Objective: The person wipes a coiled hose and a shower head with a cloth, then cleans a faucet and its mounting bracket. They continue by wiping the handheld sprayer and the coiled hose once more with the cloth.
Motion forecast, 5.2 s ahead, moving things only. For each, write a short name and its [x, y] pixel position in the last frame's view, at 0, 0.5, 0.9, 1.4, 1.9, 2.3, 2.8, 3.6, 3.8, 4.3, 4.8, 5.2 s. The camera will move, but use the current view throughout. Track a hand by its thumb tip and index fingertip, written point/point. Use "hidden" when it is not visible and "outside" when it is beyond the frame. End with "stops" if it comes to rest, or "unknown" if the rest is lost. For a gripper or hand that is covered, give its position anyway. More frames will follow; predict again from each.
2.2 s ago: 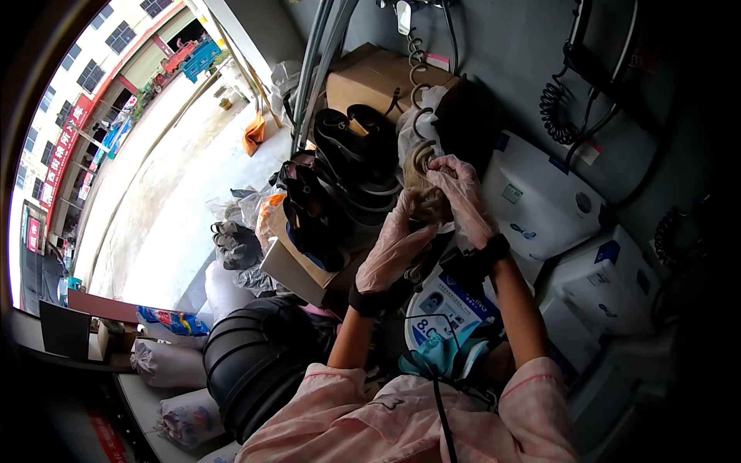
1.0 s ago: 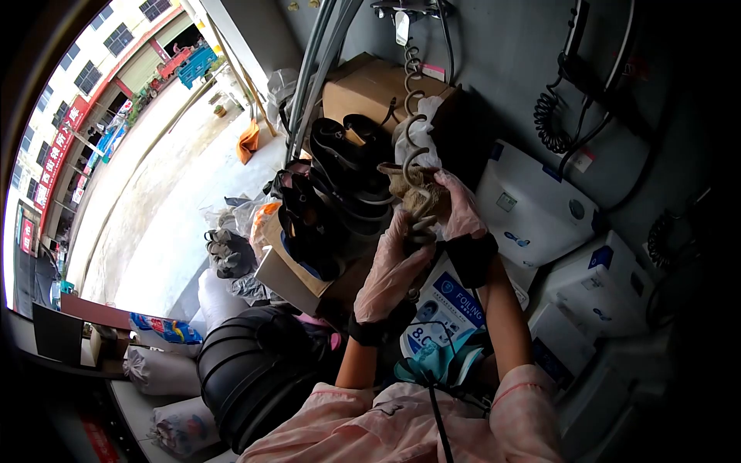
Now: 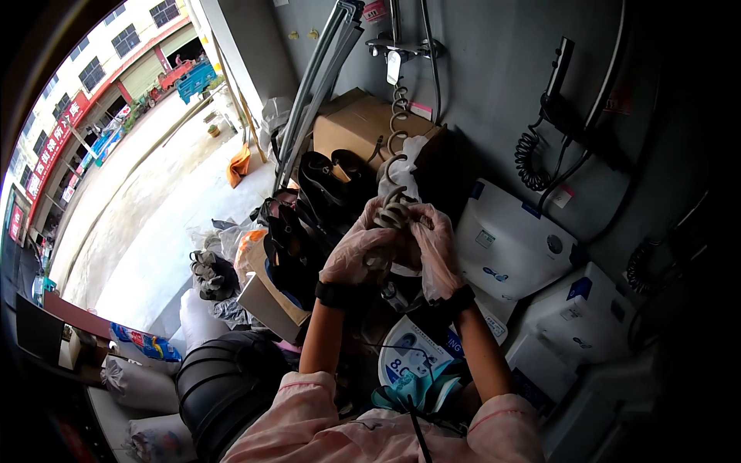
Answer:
brown cloth: [405, 237] [453, 162] [409, 78] [395, 137] [389, 180] [406, 245] [420, 289] [366, 182] [369, 191] [428, 146] [392, 112] [394, 146]
grey coiled hose: [395, 191] [398, 200] [398, 196] [395, 213] [394, 232] [390, 250] [389, 249] [370, 226] [368, 232] [384, 215] [385, 206] [392, 210]
left hand: [394, 228]/[395, 199] [409, 265]/[406, 243] [410, 305]/[404, 290] [407, 285]/[398, 272] [411, 288]/[402, 269] [405, 294]/[398, 268] [401, 283]/[395, 262] [382, 264]/[381, 248] [384, 258]/[377, 245] [402, 269]/[395, 256] [400, 261]/[389, 253] [408, 252]/[401, 238]
right hand: [408, 220]/[403, 208] [463, 140]/[463, 130] [407, 78]/[402, 75] [400, 138]/[393, 133] [398, 201]/[384, 192] [409, 244]/[391, 229] [439, 271]/[421, 258] [373, 207]/[359, 202] [395, 233]/[367, 219] [444, 96]/[431, 84] [386, 119]/[383, 118] [406, 184]/[393, 180]

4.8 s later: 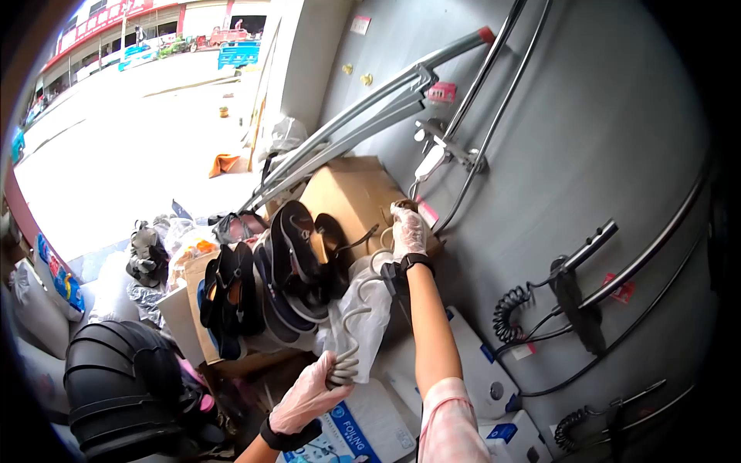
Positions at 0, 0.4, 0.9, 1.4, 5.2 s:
brown cloth: [404, 208] [395, 257] [333, 445] [349, 454] outside
grey coiled hose: [353, 313] [364, 323] [382, 317] [415, 290] hidden
chrome handheld sprayer: hidden hidden [326, 448] [353, 447] hidden
left hand: [349, 386]/[340, 372] [362, 381]/[359, 362] [376, 383]/[374, 360] [429, 366]/[423, 337] [398, 451]/[413, 458]
right hand: [394, 213]/[391, 210] [387, 302]/[375, 292] [354, 435]/[350, 416] [386, 444]/[380, 427] outside

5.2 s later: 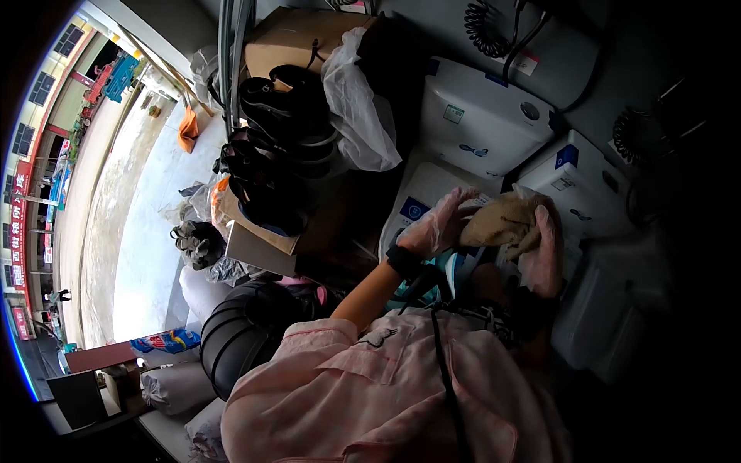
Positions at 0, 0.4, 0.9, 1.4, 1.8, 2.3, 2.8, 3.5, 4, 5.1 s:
brown cloth: [506, 222] [495, 245] [459, 283] [309, 324] [282, 273] [239, 206] [230, 268] [216, 239] [222, 177] outside
left hand: [455, 186]/[482, 195] [471, 230]/[502, 225] [456, 288]/[456, 270] [295, 325]/[299, 308] [279, 272]/[273, 255] [227, 204]/[231, 191] [216, 266]/[216, 253] [203, 241]/[201, 219] [197, 188]/[213, 150] outside
right hand: [536, 212]/[530, 193] [511, 256]/[521, 229] [531, 313]/[527, 287] [543, 313]/[542, 299] [541, 291]/[539, 299] [510, 158]/[514, 151] [466, 228]/[466, 224] [464, 229]/[462, 227] [480, 197]/[482, 190] [457, 98]/[476, 84]

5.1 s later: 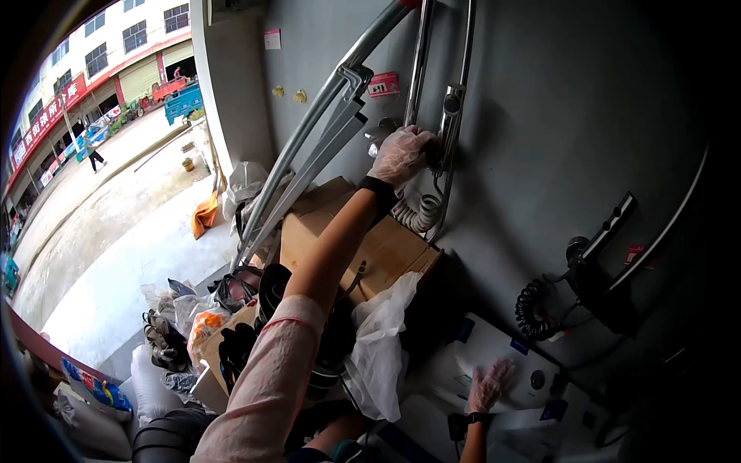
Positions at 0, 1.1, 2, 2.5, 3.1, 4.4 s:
brown cloth: [428, 148] [402, 145] [392, 130] [393, 156] [399, 235] outside
left hand: [424, 151]/[435, 137] [408, 151]/[414, 143] [395, 130]/[394, 127] [399, 149]/[407, 151] [408, 252]/[400, 229] outside
right hand: [476, 369]/[499, 356] [476, 368]/[499, 358] [479, 367]/[500, 357] [479, 364]/[498, 356] [479, 365]/[497, 356] outside

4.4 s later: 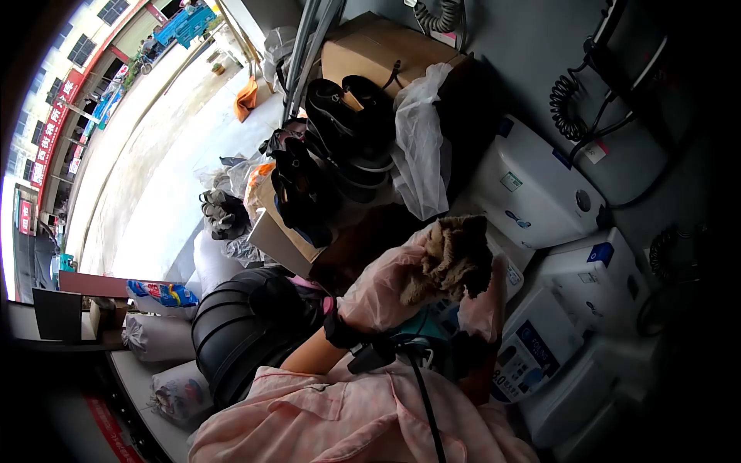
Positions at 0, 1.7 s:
brown cloth: [452, 257] [392, 295]
left hand: [434, 286]/[439, 248] [395, 310]/[401, 290]
right hand: [497, 246]/[467, 240] [403, 328]/[402, 310]

